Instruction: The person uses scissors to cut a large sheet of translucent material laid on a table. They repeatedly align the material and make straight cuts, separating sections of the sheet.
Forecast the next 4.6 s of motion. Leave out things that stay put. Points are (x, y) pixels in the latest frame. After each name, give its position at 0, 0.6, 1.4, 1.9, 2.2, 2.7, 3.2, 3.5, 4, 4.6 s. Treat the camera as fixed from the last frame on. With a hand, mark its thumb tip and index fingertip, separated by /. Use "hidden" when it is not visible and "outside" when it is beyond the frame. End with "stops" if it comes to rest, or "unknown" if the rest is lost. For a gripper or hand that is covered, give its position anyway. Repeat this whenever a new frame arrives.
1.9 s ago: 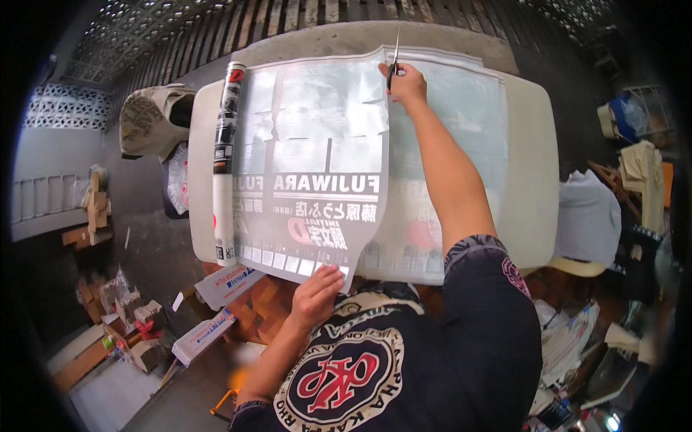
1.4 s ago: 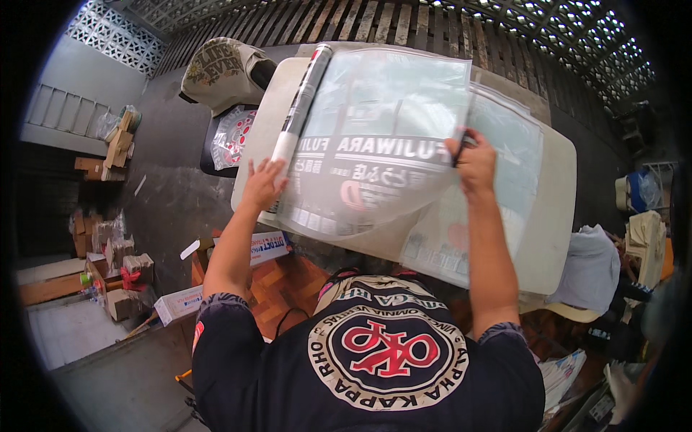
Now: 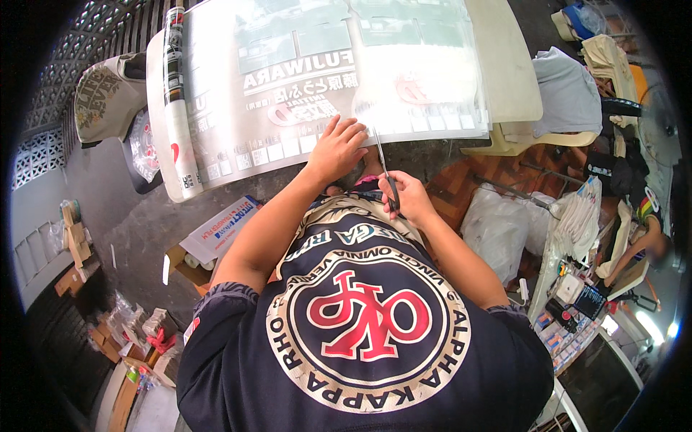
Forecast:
black-handled scissors: (387, 178) (382, 160) (364, 67) (361, 36) (353, 19) outside (416, 2) (523, 39) (393, 187) (403, 201)
roll of printed translucent film: (281, 86) (284, 84) (275, 63) (268, 60) (267, 60) (267, 50) (277, 46) (314, 64) (305, 75) (298, 80)
left hand: (362, 152)/(366, 134) (360, 150)/(370, 141) (355, 157)/(367, 146) (355, 161)/(362, 153) (356, 160)/(363, 150) (355, 155)/(359, 145) (193, 146)/(171, 134) (308, 162)/(300, 123) (321, 148)/(335, 129) (356, 153)/(365, 143)
right hand: (378, 179)/(377, 182) (371, 165)/(371, 169) (353, 64)/(354, 75) (351, 36)/(352, 43) (342, 16)/(345, 28) outside (400, 1)/outside (504, 53)/(522, 50) (390, 195)/(390, 188) (402, 213)/(397, 207)

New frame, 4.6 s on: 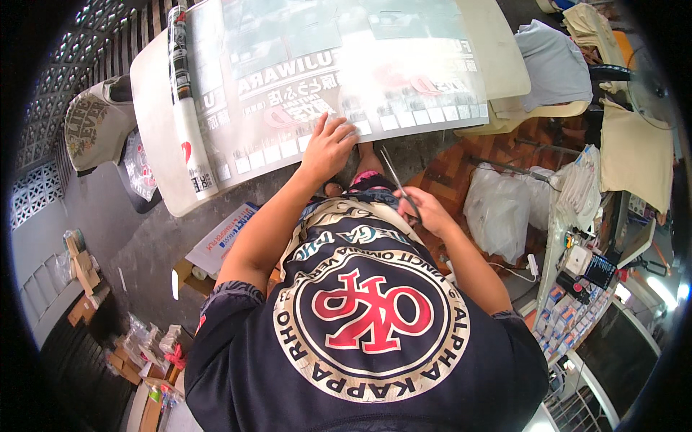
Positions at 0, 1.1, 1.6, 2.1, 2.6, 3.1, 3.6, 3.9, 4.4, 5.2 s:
black-handled scissors: (400, 188) (353, 35) outside (324, 26) (369, 54) (390, 34) (471, 123) (391, 159) (357, 179) (344, 141)
roll of printed translucent film: (281, 81) (273, 62) (265, 52) (267, 71) (272, 65) (285, 51) (330, 51) (301, 56) (269, 76) (264, 76)
left hand: (347, 146)/(355, 136) (356, 154)/(367, 141) (357, 152)/(365, 138) (259, 120)/(247, 101) (320, 149)/(323, 122) (193, 144)/(172, 139) (199, 134)/(181, 127) (307, 158)/(310, 120) (316, 149)/(322, 144) (324, 149)/(331, 139)
right hand: (401, 201)/(395, 195) (341, 32)/(345, 46) outside (325, 43)/(335, 32) (353, 66)/(373, 60) (384, 49)/(393, 35) (449, 124)/(464, 120) (379, 173)/(393, 161) (348, 185)/(349, 180) (333, 144)/(334, 147)

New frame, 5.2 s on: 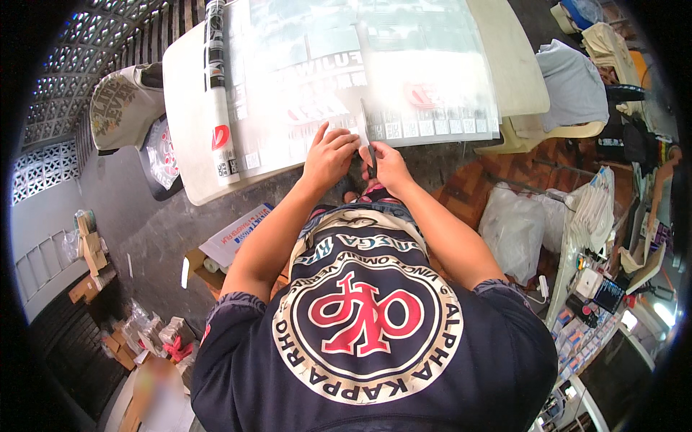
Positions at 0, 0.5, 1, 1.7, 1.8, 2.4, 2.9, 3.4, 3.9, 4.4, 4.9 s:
black-handled scissors: (370, 146) (365, 137) (375, 111) (367, 42) (365, 40) (366, 34) outside (346, 35) (502, 23) (405, 187) (397, 184)
roll of printed translucent film: (297, 76) (294, 70) (292, 72) (291, 64) (289, 64) (291, 65) (291, 60) (285, 67) (344, 59) (328, 70) (320, 74)
left hand: (350, 152)/(357, 142) (344, 154)/(352, 144) (339, 152)/(346, 145) (343, 161)/(350, 150) (343, 161)/(350, 150) (342, 163)/(349, 152) (342, 167)/(350, 154) (311, 152)/(302, 129) (321, 158)/(309, 116) (338, 145)/(343, 131) (345, 137)/(348, 124)
right hand: (360, 147)/(359, 151) (359, 129)/(348, 141) (367, 109)/(364, 112) (357, 36)/(356, 54) (357, 35)/(357, 53) (356, 31)/(357, 45) outside (332, 49)/(348, 39) (488, 34)/(504, 27) (399, 201)/(398, 197) (391, 189)/(389, 189)

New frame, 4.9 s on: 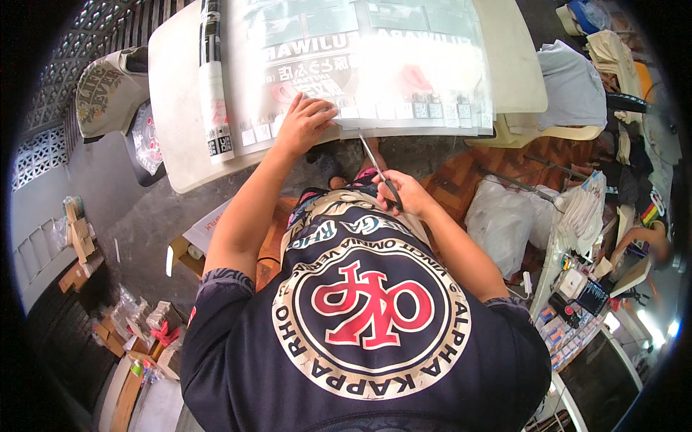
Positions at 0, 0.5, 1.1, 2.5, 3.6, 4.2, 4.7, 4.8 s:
black-handled scissors: (383, 177) (384, 154) (382, 142) (368, 17) outside (399, 188) (372, 173) (374, 162)
roll of printed translucent film: (308, 59) (302, 62) (301, 62) (287, 37) (307, 35) (317, 57) (300, 60) (298, 57)
left hand: (331, 126)/(336, 112) (332, 127)/(335, 111) (365, 126)/(373, 116) (354, 137)/(364, 120) (224, 126)/(198, 107) (331, 139)/(335, 133) (354, 142)/(361, 131) (355, 143)/(365, 131)
right hand: (376, 182)/(374, 181) (373, 158)/(373, 159) (369, 143)/(372, 148) (356, 11)/(360, 26) (404, 2)/outside (402, 198)/(399, 189) (360, 176)/(363, 172) (362, 161)/(363, 162)

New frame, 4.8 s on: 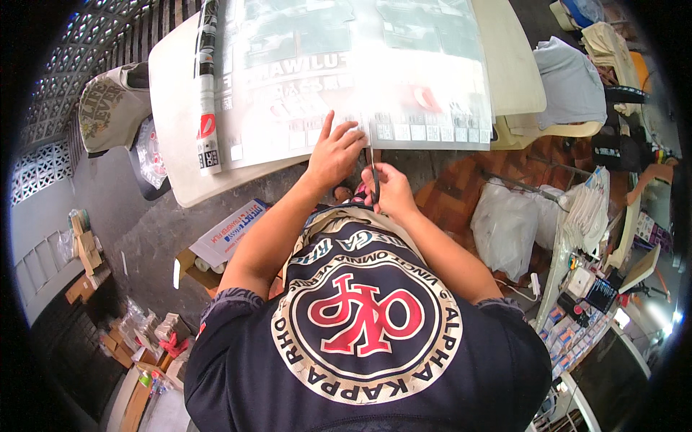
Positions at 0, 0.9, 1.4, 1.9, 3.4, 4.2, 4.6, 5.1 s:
black-handled scissors: (374, 171) outside (351, 29) (512, 62) (393, 155) (382, 96) (387, 75) (374, 28)
roll of printed translucent film: (294, 70) (279, 53) (276, 56) (324, 56) (303, 66) (296, 59) (297, 55) (294, 46)
left hand: (355, 153)/(363, 140) (350, 164)/(357, 153) (261, 138)/(244, 111) (331, 163)/(327, 119) (364, 131)/(364, 128) (362, 124)/(369, 115) (358, 128)/(366, 119) (355, 136)/(361, 126)
right hand: (361, 170)/(363, 171) outside (335, 37)/(349, 25) (491, 71)/(512, 68) (383, 160)/(385, 160) (384, 90)/(369, 104) (378, 72)/(376, 81) (362, 19)/(365, 37)

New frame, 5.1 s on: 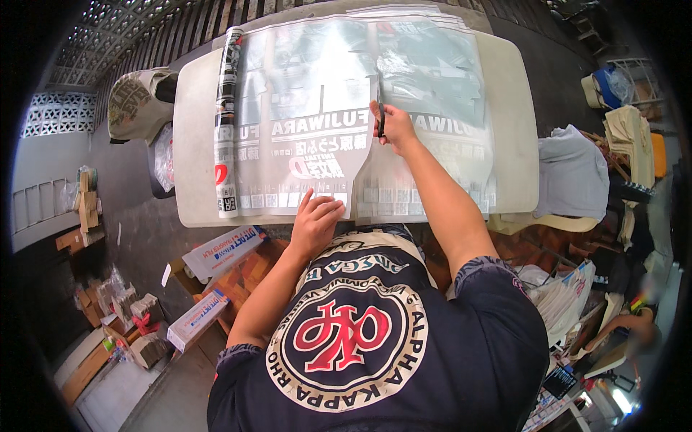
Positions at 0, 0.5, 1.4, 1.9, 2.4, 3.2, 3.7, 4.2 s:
black-handled scissors: (381, 110) (381, 95) (374, 56) (378, 23) (466, 37) (458, 112) (404, 250) (372, 238)
roll of printed translucent film: (301, 119) (300, 118) (297, 115) (302, 113) (306, 111) (332, 109) (315, 135) (311, 142)
left hand: (336, 216)/(342, 210) (335, 219)/(342, 210) (335, 224)/(341, 214) (334, 224)/(341, 214) (336, 215)/(340, 208) (237, 191)/(216, 175) (336, 210)/(339, 190) (339, 207)/(342, 190)
right hand: (369, 101)/(372, 116) (373, 88)/(375, 106) (362, 49)/(367, 67) (367, 21)/(375, 29) (461, 48)/(474, 40) (438, 114)/(453, 104) (401, 249)/(402, 242) (361, 244)/(364, 241)

